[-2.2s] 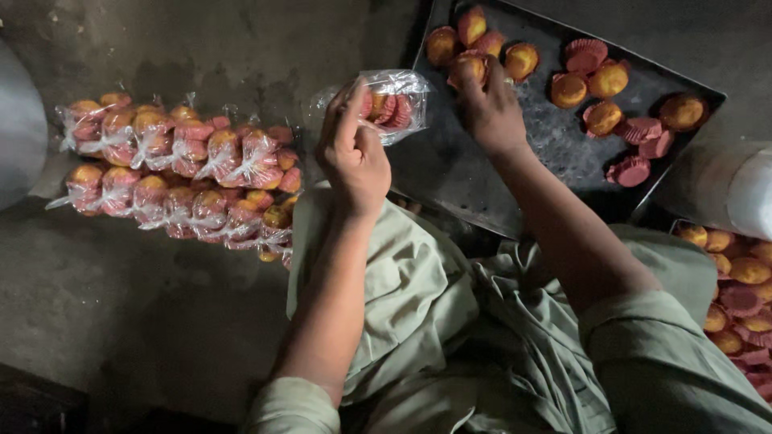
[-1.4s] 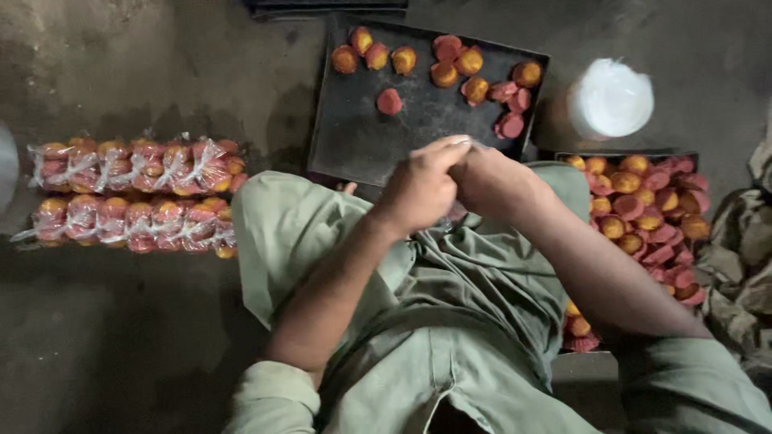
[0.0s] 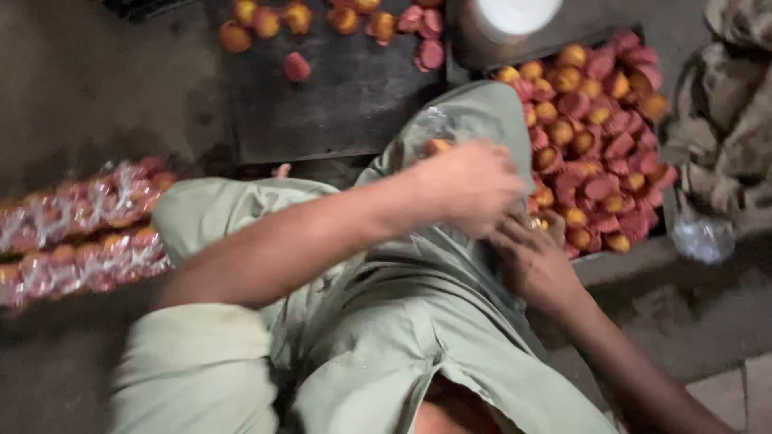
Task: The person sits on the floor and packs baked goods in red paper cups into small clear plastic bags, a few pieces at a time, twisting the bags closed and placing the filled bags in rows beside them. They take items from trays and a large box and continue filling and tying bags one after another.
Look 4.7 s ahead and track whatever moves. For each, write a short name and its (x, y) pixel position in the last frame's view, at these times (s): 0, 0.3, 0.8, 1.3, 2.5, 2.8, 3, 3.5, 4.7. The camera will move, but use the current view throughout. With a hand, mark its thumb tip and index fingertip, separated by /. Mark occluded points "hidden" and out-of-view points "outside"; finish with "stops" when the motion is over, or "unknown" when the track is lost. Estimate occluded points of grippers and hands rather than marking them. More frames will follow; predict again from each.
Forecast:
clear plastic bag of cupcakes: (437, 139) (441, 174) (368, 230) (438, 157) (443, 181) (396, 191) (257, 145) (140, 188) (175, 179)
left hand: (495, 222)/(499, 196) (429, 173)/(435, 161) (362, 246)/(365, 258) (436, 193)/(436, 178) (454, 214)/(472, 198) (368, 182)/(373, 177) (230, 144)/(228, 130) (146, 187)/(134, 182) (286, 154)/(286, 152)
right hand: (505, 251)/(495, 236) (477, 199)/(484, 182) (400, 236)/(389, 227) (443, 198)/(440, 162) (481, 229)/(457, 211) (428, 181)/(419, 163) (408, 168)/(407, 152) (394, 164)/(393, 154) (324, 170)/(328, 169)

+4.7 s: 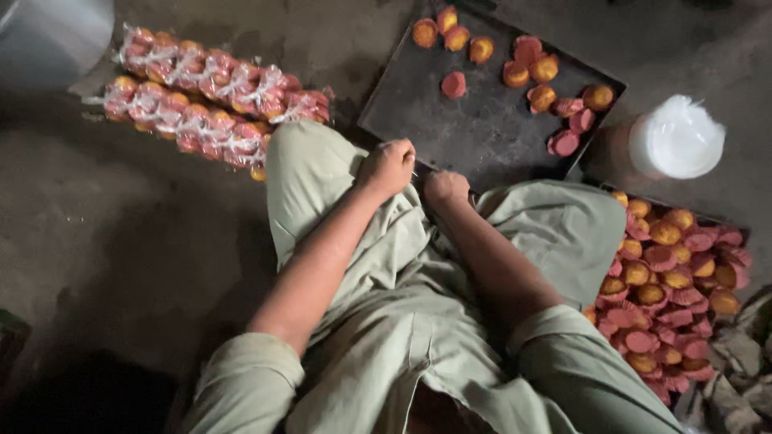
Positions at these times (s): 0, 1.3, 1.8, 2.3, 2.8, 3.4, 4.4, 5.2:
clear plastic bag of cupcakes: (419, 178) (453, 173) (459, 184) (465, 186) outside (445, 36) (411, 100) (394, 89)
cupcake in red paper cup: (456, 37) (456, 37) (456, 37) (456, 37) (456, 37) (456, 89) (409, 157) (407, 146)
cupcake in red paper cup: (542, 99) (542, 99) (542, 99) (542, 99) (542, 99) (505, 100) (479, 142) (467, 130)
cupcake in red paper cup: (567, 107) (567, 107) (567, 107) (567, 107) (569, 101) hidden (446, 148) (446, 148)
left hand: (416, 148)/(415, 146) (420, 133)/(413, 147) (447, 175)/(442, 176) (472, 202)/(480, 192) (474, 46)/(457, 18) (465, 75)/(463, 63) (423, 132)/(413, 126) (424, 117)/(424, 107)
right hand: (425, 179)/(426, 180) (505, 175)/(519, 172) (490, 205)/(501, 192) (469, 220)/(463, 192) (559, 81)/(584, 91) (501, 91)/(521, 73) (465, 140)/(482, 133) (442, 118)/(466, 110)

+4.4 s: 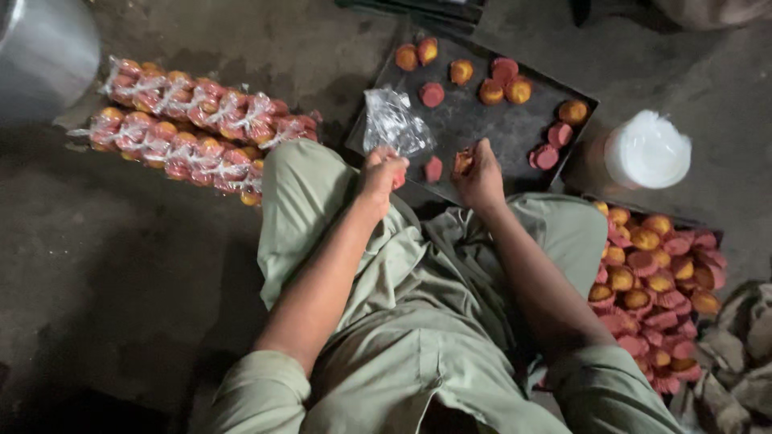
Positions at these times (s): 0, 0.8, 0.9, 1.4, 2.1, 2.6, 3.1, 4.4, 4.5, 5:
clear plastic bag of cupcakes: (396, 123) (379, 113) (413, 113) (438, 128) (451, 156) (449, 212) (463, 220) (405, 100) (408, 98) (393, 87)
cupcake in red paper cup: (397, 177) (394, 166) (413, 171) (433, 191) (444, 215) hidden hidden hidden hidden hidden
cupcake in red paper cup: (463, 160) (450, 149) (466, 156) (483, 184) (485, 207) (459, 194) hidden hidden hidden hidden
cupcake in red paper cup: (433, 169) (433, 169) (445, 169) (454, 189) (464, 206) hidden hidden hidden hidden hidden
cupcake in red paper cup: (560, 134) (560, 134) (560, 134) (560, 134) (560, 134) (560, 134) (560, 134) (557, 133) (554, 132) (486, 127)
cupcake in red paper cup: (545, 157) (545, 157) (545, 157) (545, 157) (545, 157) (545, 157) (545, 157) hidden hidden (481, 132)
left hand: (409, 153)/(399, 148) (409, 139)/(409, 129) (429, 144)/(433, 138) (444, 175)/(449, 169) (448, 181)/(456, 185) (441, 200)/(463, 201) (484, 191)/(500, 193) (384, 101)/(401, 83) (384, 100)/(401, 81) (367, 92)/(382, 69)
right hand: (450, 159)/(465, 152) (426, 140)/(449, 132) (449, 150)/(471, 145) (462, 189)/(492, 183) (457, 219)/(501, 202) (460, 222)/(460, 196) (452, 222)/(444, 209) (553, 128)/(570, 115) (546, 126)/(569, 116) (479, 118)/(486, 110)

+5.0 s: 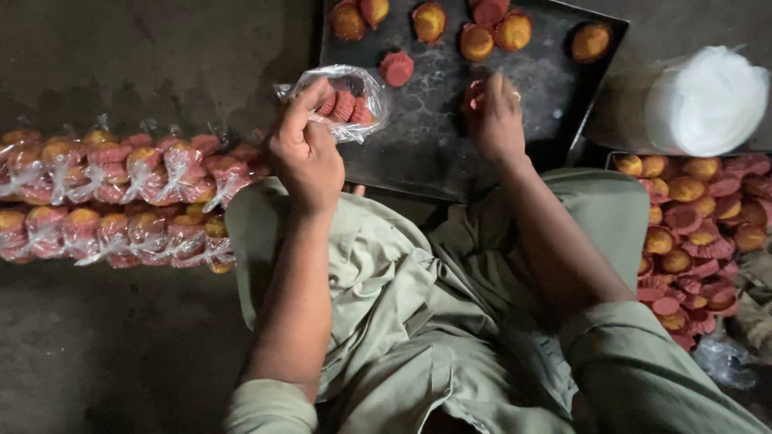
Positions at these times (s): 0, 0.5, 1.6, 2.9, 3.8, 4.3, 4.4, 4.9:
clear plastic bag of cupcakes: (344, 102) (306, 89) (526, 369) (582, 308) (630, 357) (564, 350) (519, 349) (566, 324)
cupcake in red paper cup: (478, 94) (379, 59) hidden hidden hidden hidden hidden hidden
cupcake in red paper cup: (474, 111) (382, 83) hidden hidden hidden hidden hidden hidden
cupcake in red paper cup: (397, 69) (381, 53) hidden hidden hidden hidden hidden hidden
left hand: (310, 121)/(321, 84) (296, 118)/(307, 83) (473, 229)/(514, 199) (692, 362)/(689, 355) (621, 336)/(626, 331) (499, 285)/(505, 266) (466, 304)/(463, 295) (503, 302)/(507, 297)
right hand: (467, 87)/(476, 75) (378, 75)/(378, 40) (504, 282)/(504, 250) (615, 279)/(631, 272) (609, 362)/(611, 350) (544, 307)/(554, 294) (521, 329)/(520, 312) (523, 324)/(537, 293)

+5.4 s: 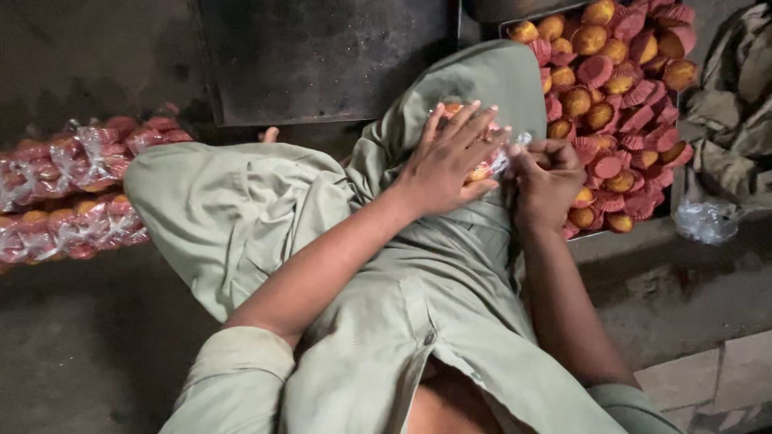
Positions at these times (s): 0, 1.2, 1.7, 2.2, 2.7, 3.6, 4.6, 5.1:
clear plastic bag of cupcakes: (473, 142) (188, 133) (60, 302) (47, 294) (28, 286) stops
clear plastic bag: hidden hidden hidden hidden hidden outside (301, 138) (305, 115)
left hand: (494, 187)/(506, 130) (147, 150)/(145, 140) outside outside (230, 206)/(204, 184) (313, 151)/(298, 108) (252, 95)/(262, 119) (273, 88)/(281, 99)
right hand: (516, 148)/(530, 148) (494, 92)/(503, 70) (541, 70)/(541, 60) (543, 97)/(547, 90) outside (464, 26)/(449, 5) (333, 124)/(324, 123) (319, 124)/(333, 134)

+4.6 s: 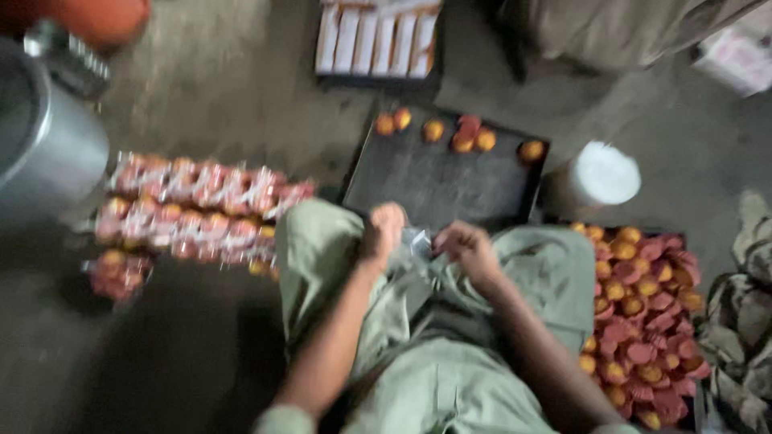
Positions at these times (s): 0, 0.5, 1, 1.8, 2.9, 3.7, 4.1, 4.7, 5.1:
clear plastic bag: (416, 245) (428, 231) (439, 234) (442, 224) (415, 92) (407, 183) (393, 197) (415, 190) (424, 194)
cupcake in red paper cup: (402, 118) (402, 118) (402, 118) (402, 118) hidden (410, 210) (423, 225) (416, 238) (426, 235)
cupcake in red paper cup: (462, 142) (462, 142) (462, 142) (462, 142) (454, 154) (425, 224) (433, 219) (434, 230) (444, 236)
cupcake in red paper cup: (485, 140) (485, 140) (485, 140) (485, 140) (475, 144) (439, 221) (448, 221) (464, 226) (461, 226)
left hand: (400, 205)/(397, 222) (414, 207)/(415, 215) (416, 212)/(412, 216) (444, 240)/(439, 238) (409, 121)/(420, 86) (424, 213)/(416, 203) (418, 210)/(417, 207) (427, 234)/(426, 222) (438, 236)/(436, 218)
right hand: (442, 245)/(436, 241) (437, 240)/(441, 251) (489, 232)/(490, 230) (445, 227)/(448, 222) (444, 148)/(457, 119) (429, 231)/(434, 206) (442, 224)/(455, 220) (462, 239)/(474, 220) (445, 248)/(471, 215)

